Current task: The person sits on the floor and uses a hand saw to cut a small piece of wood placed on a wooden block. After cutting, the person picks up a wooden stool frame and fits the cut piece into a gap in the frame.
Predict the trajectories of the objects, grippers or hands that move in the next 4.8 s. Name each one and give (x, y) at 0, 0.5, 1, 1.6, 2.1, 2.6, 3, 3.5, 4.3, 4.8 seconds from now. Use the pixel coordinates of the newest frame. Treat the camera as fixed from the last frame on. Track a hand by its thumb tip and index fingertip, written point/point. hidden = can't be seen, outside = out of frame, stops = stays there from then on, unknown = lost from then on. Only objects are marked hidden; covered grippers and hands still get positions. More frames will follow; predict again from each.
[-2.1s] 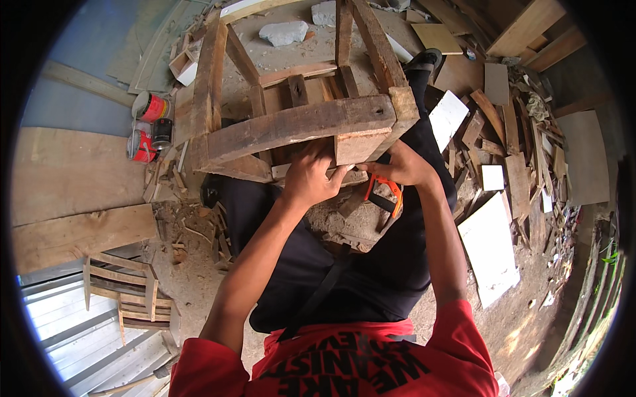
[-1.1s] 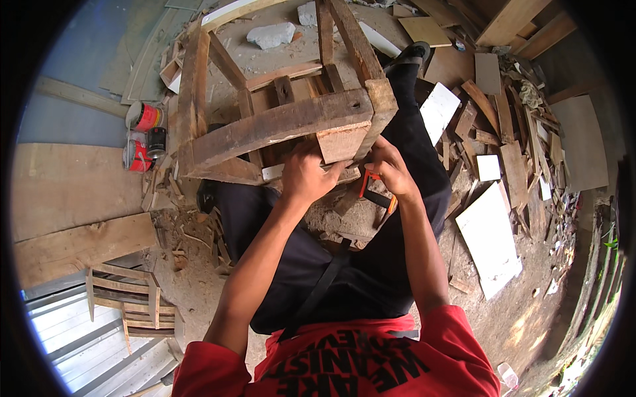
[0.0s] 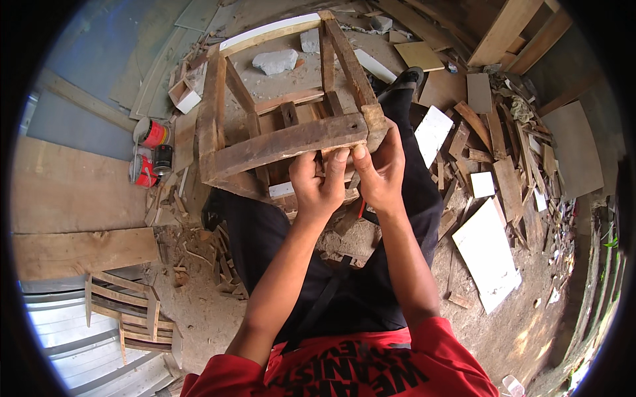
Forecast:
wooden stool frame: (290, 113) (289, 113) (288, 118) (295, 136) (290, 126) (297, 133) (287, 128) (292, 122) stops
small cut wood piece: (340, 157) (339, 155) (338, 157) (345, 157) (344, 165) (342, 173) (341, 170) (342, 164) (339, 161) (337, 160)
left hand: (344, 149)/(342, 143) (344, 150)/(341, 139) (343, 148)/(340, 137) (343, 134)/(345, 121) (345, 132)/(344, 124) (333, 135)/(337, 126) (333, 141)/(333, 132) (340, 145)/(338, 130) (333, 183)/(333, 167) (338, 180)/(337, 164)
right hand: (350, 148)/(363, 117) (351, 145)/(364, 117) (352, 143)/(364, 116) (360, 128)/(359, 108) (359, 125)/(361, 110) (350, 132)/(354, 116) (357, 133)/(356, 115) (375, 137)/(364, 121) (362, 166)/(358, 159) (359, 166)/(355, 159)

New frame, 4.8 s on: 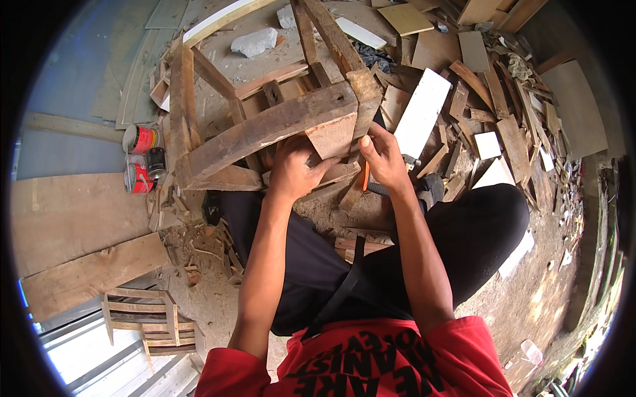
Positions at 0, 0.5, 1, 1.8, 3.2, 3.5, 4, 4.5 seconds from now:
small cut wood piece: (332, 136) (336, 138) (332, 141) (330, 136) (312, 142) (320, 138) (337, 138) (337, 138)
dark gray cloth bag: hidden hidden hidden hidden hidden hidden (206, 216) (214, 206)
left hand: (335, 157)/(333, 140) (339, 162)/(331, 139) (326, 132)/(320, 120) (333, 155)/(328, 140) (345, 157)/(333, 148) (323, 161)/(314, 151) (242, 197)/(232, 197) (243, 210)/(232, 198)
right hand: (357, 140)/(352, 132) (337, 155)/(338, 128) (341, 123)/(345, 95) (335, 142)/(337, 110) (403, 157)/(413, 159) (397, 102)/(396, 107) (273, 281)/(277, 277) (273, 217)/(275, 210)

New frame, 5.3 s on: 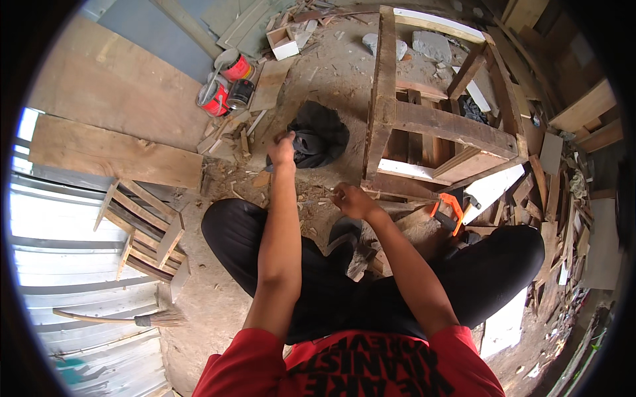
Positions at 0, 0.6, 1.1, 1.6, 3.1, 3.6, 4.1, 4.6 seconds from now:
dark gray cloth bag: (303, 147) (309, 176) (276, 182) (283, 180) (306, 203) (303, 202) (316, 207) (326, 207)
left hand: (289, 133)/(283, 132) (288, 137)/(282, 136) (246, 107)/(251, 112) (285, 152)/(270, 166) (291, 219)/(291, 206) (299, 196)/(296, 188) (306, 205)/(297, 198) (314, 195)/(307, 192)
right hand: (330, 199)/(334, 192) (323, 205)/(331, 191) (335, 211)/(343, 204) (331, 210)/(338, 204) (319, 213)/(318, 188) (308, 200)/(306, 193) (323, 221)/(320, 197) (332, 223)/(329, 211)

